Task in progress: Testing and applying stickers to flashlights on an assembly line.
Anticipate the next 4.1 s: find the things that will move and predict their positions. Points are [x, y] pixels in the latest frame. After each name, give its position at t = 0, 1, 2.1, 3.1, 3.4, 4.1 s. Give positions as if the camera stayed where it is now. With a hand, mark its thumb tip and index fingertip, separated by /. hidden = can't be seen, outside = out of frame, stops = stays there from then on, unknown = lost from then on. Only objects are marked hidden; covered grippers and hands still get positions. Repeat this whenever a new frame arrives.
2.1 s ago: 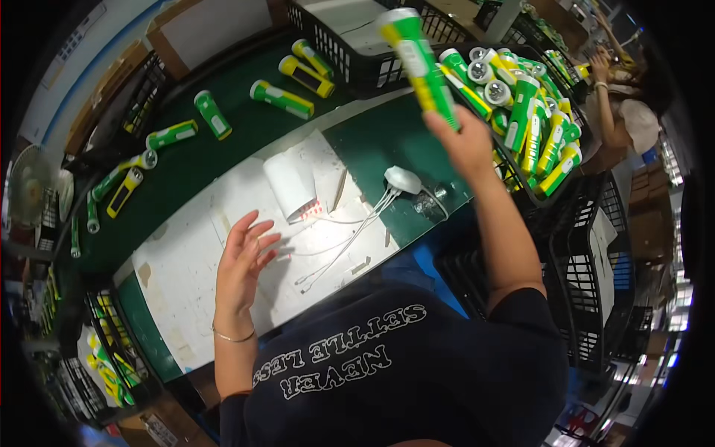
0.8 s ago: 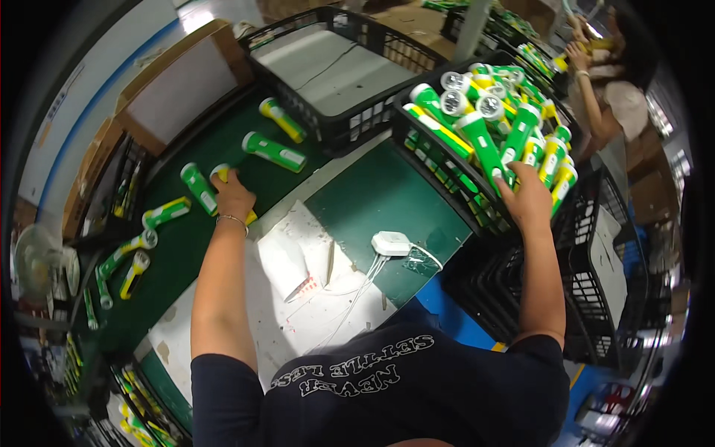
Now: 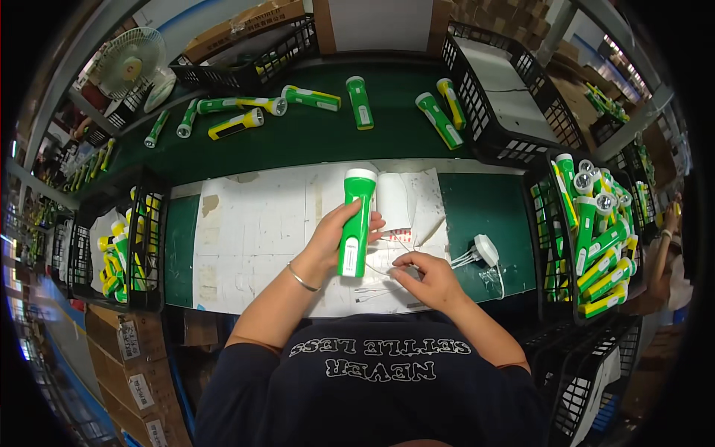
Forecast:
green and yellow flashlight: [356, 221] [362, 246] [363, 249] [355, 245] [369, 234] [386, 236]
white charging cable: [411, 253] hidden [412, 261] [405, 255] [407, 229] hidden
left hand: [353, 200]/[368, 205] [366, 218]/[374, 215] [340, 262]/[344, 240] [369, 262]/[353, 231] [369, 257]/[358, 221] [392, 265]/[393, 224]
right hand: [395, 277]/[399, 268] [378, 266]/[387, 266] [395, 264]/[390, 223] [379, 240]/[379, 237] [386, 239]/[387, 238] [383, 265]/[388, 227]

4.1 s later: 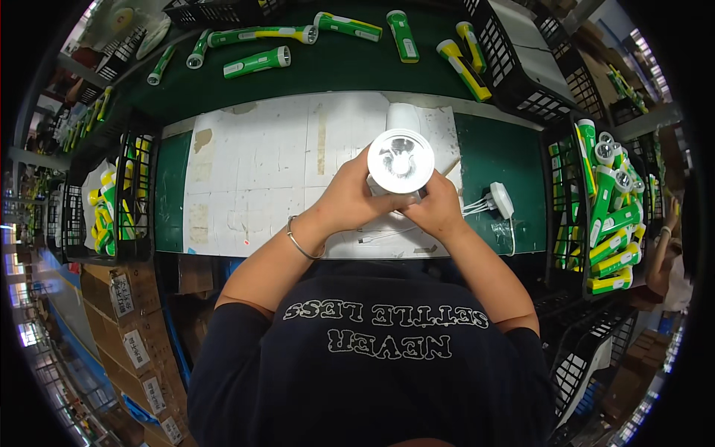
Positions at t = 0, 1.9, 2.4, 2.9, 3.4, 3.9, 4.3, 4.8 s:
green and yellow flashlight: [400, 168] [624, 194] [625, 203] [621, 210] stops
green and yellow flashlight: [257, 63] [313, 71] [394, 161] [397, 169] [419, 202] [432, 219] [429, 204] [407, 190]
left hand: [404, 201]/[407, 154] [317, 61]/[316, 60] [382, 130]/[401, 146] [378, 139]/[398, 150] [374, 125]/[401, 122] [404, 144]/[414, 157] [414, 150]/[417, 145] [398, 164]/[410, 166]
right hand: [393, 201]/[401, 159] [616, 211]/[626, 218] [596, 199]/[610, 197] [400, 217]/[399, 212] [380, 234]/[367, 237] [391, 241]/[382, 261] [380, 247]/[382, 256] [373, 236]/[375, 247]

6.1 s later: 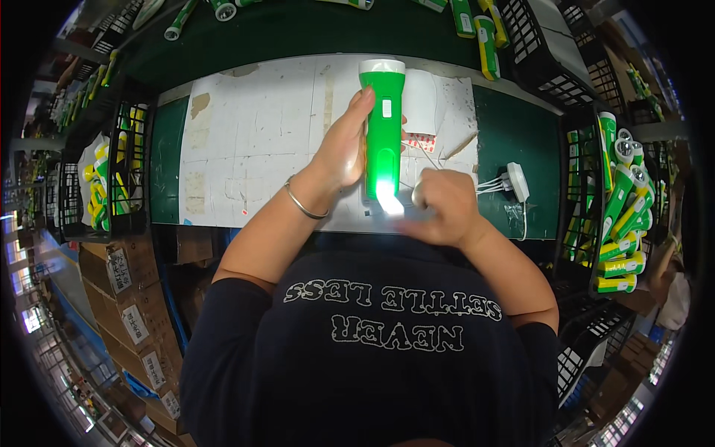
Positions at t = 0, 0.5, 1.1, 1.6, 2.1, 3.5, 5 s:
green and yellow flashlight: [383, 132] [383, 160] [371, 165] [363, 137] [395, 138] [94, 170] hidden
green and yellow flashlight: [487, 47] [487, 47] [487, 47] [487, 47] [487, 47] [491, 51] [387, 151]
white charging cable: [430, 160] [443, 167] [424, 190] [421, 149] [437, 148] [441, 180] [422, 150]
left hand: [364, 93]/[394, 100] [408, 159]/[401, 122] [355, 204]/[351, 167] [371, 167]/[353, 131] [390, 171]/[377, 127] [99, 154]/[81, 161] [385, 119]/[402, 128]
right hand: [393, 217]/[424, 198] [427, 143]/[442, 133] [405, 175]/[399, 123] [402, 145]/[401, 144] [415, 149]/[416, 154] [477, 59]/[488, 71] [407, 181]/[415, 183]

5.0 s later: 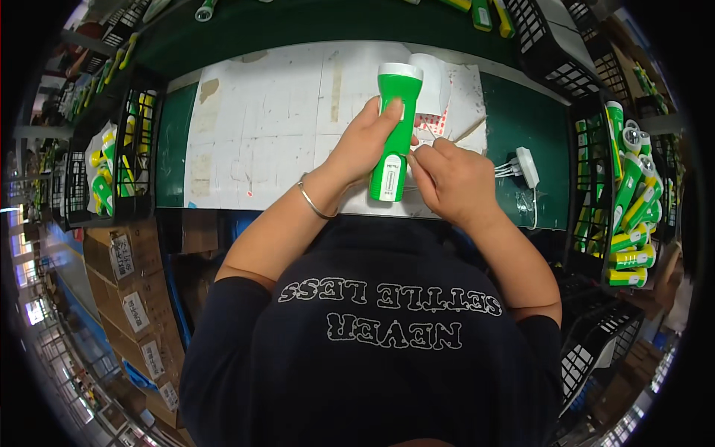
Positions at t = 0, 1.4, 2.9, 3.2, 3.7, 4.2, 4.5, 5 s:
green and yellow flashlight: [394, 134] [383, 128] [378, 121] [384, 125] [388, 129] [358, 120] [377, 119] [399, 116]
white charging cable: [430, 139] [425, 169] [427, 169] [426, 171] [429, 172] [410, 150] [427, 137] [442, 130]
left hand: [392, 100]/[409, 111] [325, 158]/[333, 133] [339, 153]/[347, 100] [344, 156]/[354, 109] [356, 166]/[369, 116] [367, 156]/[355, 116] [382, 153]/[370, 116] [390, 152]/[385, 106]
right hand: [415, 163]/[423, 164] [437, 157]/[432, 100] [445, 153]/[443, 101] [450, 157]/[459, 95] [451, 159]/[457, 92] [392, 149]/[401, 135] [411, 130]/[410, 131] [422, 125]/[424, 134]

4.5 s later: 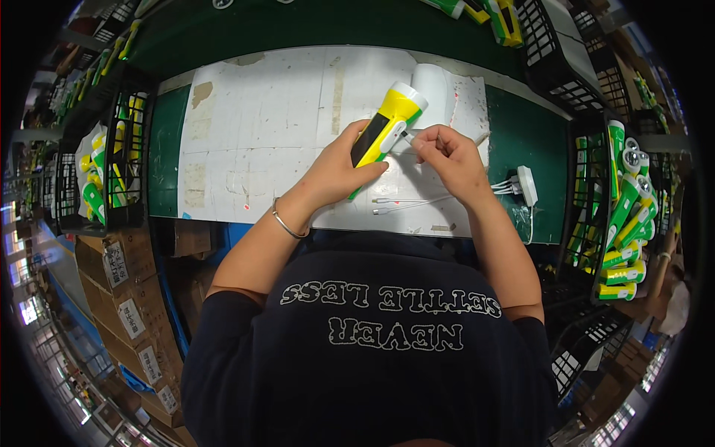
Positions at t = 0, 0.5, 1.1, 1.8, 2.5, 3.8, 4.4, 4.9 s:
green and yellow flashlight: [383, 134] [405, 132] [396, 121] [445, 120] [426, 119] [164, 60] [97, 173] hidden
green and yellow flashlight: [445, 6] [445, 6] [445, 6] [445, 6] [445, 6] [445, 6] [466, 9] [440, 51]
white charging cable: [430, 150] [446, 144] [429, 189] stops
left hand: [385, 168]/[373, 126] [393, 166]/[390, 118] [380, 119]/[402, 119] [403, 143]/[408, 96] [377, 114]/[419, 156] [189, 85]/[184, 82] [105, 161]/[86, 168] [409, 56]/[429, 58]
right hand: [415, 145]/[413, 144] [427, 139]/[428, 148] [471, 126]/[462, 97] [533, 143]/[516, 98] [504, 99]/[491, 99] [490, 104]/[494, 77] [480, 44]/[503, 34] [459, 24]/[452, 36]

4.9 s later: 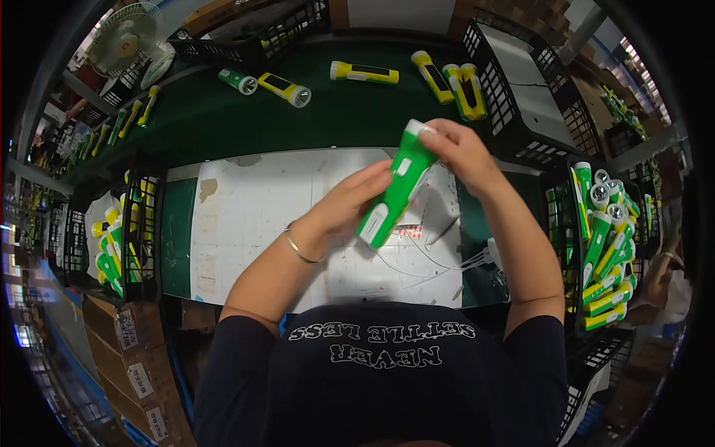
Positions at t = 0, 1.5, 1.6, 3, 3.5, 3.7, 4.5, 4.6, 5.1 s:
green and yellow flashlight: [398, 184] [379, 245] [381, 243] [362, 240] [377, 255] [376, 254] [362, 236] [372, 234] [380, 234]
white charging cable: [409, 274] [414, 251] [411, 249] [391, 243] [425, 267] [408, 279] [409, 244] [413, 238] [418, 237]
left hand: [380, 174]/[398, 168] [378, 216]/[392, 221] [381, 216]/[393, 219] [369, 217]/[373, 207] [369, 269]/[377, 233] [320, 272]/[329, 246] [363, 265]/[353, 228] [369, 267]/[361, 227] [374, 266]/[361, 225]
right hand: [420, 135]/[417, 141] [406, 276]/[408, 275] [405, 275]/[408, 273] [370, 263]/[399, 265] [404, 252]/[407, 225] [427, 249]/[428, 219] [390, 244]/[389, 242] [393, 243]/[393, 241] [398, 243]/[399, 245]

